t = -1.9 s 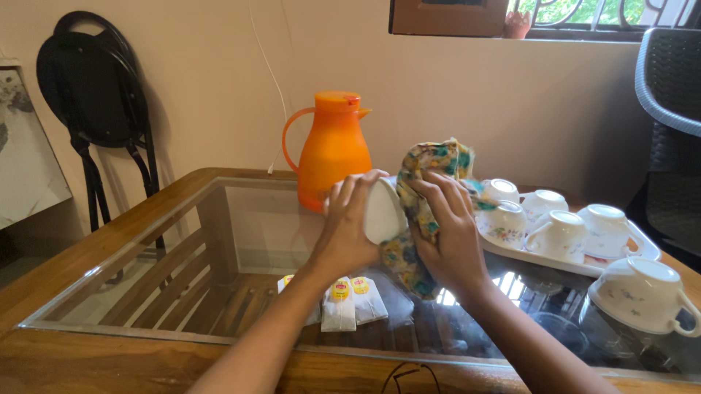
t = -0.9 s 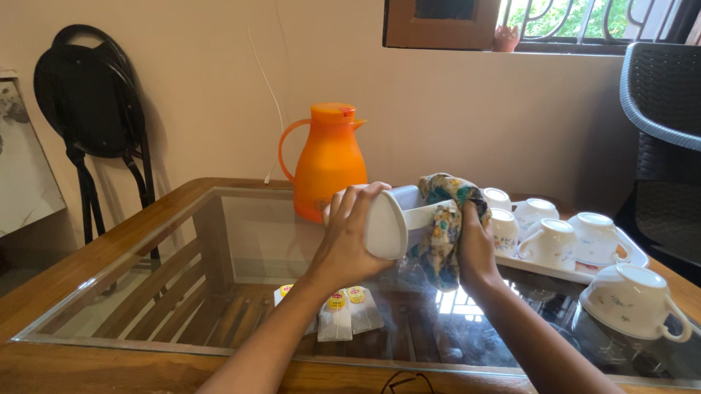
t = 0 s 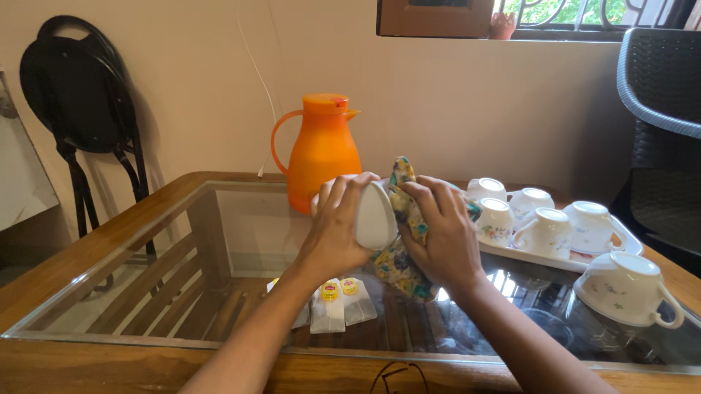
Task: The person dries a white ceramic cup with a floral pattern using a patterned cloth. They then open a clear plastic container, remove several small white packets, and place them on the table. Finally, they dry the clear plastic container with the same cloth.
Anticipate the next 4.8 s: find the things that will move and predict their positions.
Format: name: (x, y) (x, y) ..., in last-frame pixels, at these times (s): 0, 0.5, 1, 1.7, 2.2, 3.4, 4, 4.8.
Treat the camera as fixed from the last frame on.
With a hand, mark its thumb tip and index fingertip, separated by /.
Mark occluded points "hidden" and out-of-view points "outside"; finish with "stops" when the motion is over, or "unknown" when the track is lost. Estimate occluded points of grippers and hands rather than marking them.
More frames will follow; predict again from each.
clear plastic container with white lid and handle: (391, 212) (396, 214) (405, 211) (404, 198) (398, 201) (401, 196) (369, 202) (375, 205)
floral patterned cloth: (411, 235) (423, 246) (452, 226) (436, 228) (423, 232) (431, 283) (418, 207) (429, 261)
left hand: (384, 240)/(376, 174) (391, 253)/(392, 186) (394, 254)/(383, 173) (391, 242)/(375, 163) (385, 244)/(371, 170) (394, 237)/(359, 166) (366, 190)/(345, 182) (365, 188)/(364, 183)
right hand: (406, 223)/(410, 185) (423, 203)/(426, 194) (467, 183)/(446, 186) (465, 187)/(448, 181) (450, 186)/(442, 173) (448, 192)/(438, 196) (393, 246)/(384, 212) (422, 226)/(411, 189)

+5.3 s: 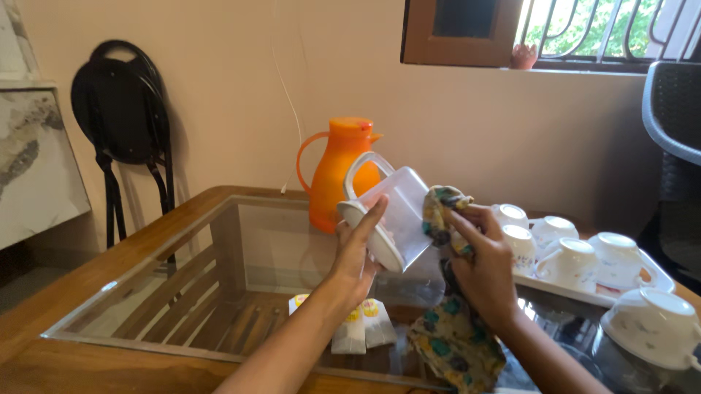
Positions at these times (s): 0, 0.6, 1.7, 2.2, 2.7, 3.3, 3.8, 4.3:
clear plastic container with white lid and handle: (391, 217) (394, 224) (394, 209) (392, 209) (385, 205) (387, 219) (419, 220) (419, 221)
floral patterned cloth: (453, 293) (456, 298) (428, 275) (431, 278) (427, 269) (446, 281) (455, 295) (454, 287)
left hand: (381, 204)/(375, 207) (383, 206)/(382, 208) (382, 207)/(383, 206) (376, 208)/(376, 211) (363, 204)/(388, 208) (356, 208)/(375, 221) (388, 208)/(364, 207) (421, 258)/(394, 194)
right hand: (448, 249)/(439, 217) (447, 241)/(442, 218) (419, 282)/(402, 248) (421, 283)/(402, 246) (424, 284)/(400, 244) (428, 259)/(427, 224) (424, 237)/(470, 209) (417, 250)/(454, 204)

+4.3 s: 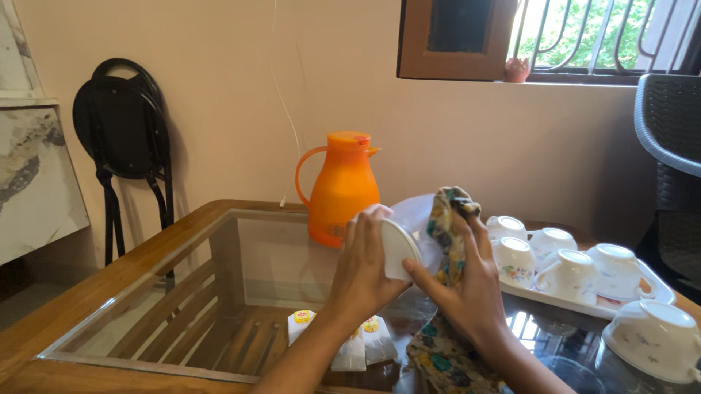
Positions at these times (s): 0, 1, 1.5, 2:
clear plastic container with white lid and handle: (414, 234) (404, 231) (401, 226) (407, 239)
left hand: (417, 271)/(389, 208) (406, 273)/(374, 209) (401, 265)/(368, 204) (407, 278)/(381, 215)
right hand: (413, 264)/(449, 216) (423, 274)/(424, 243) (430, 263)/(436, 238) (434, 250)/(442, 225)

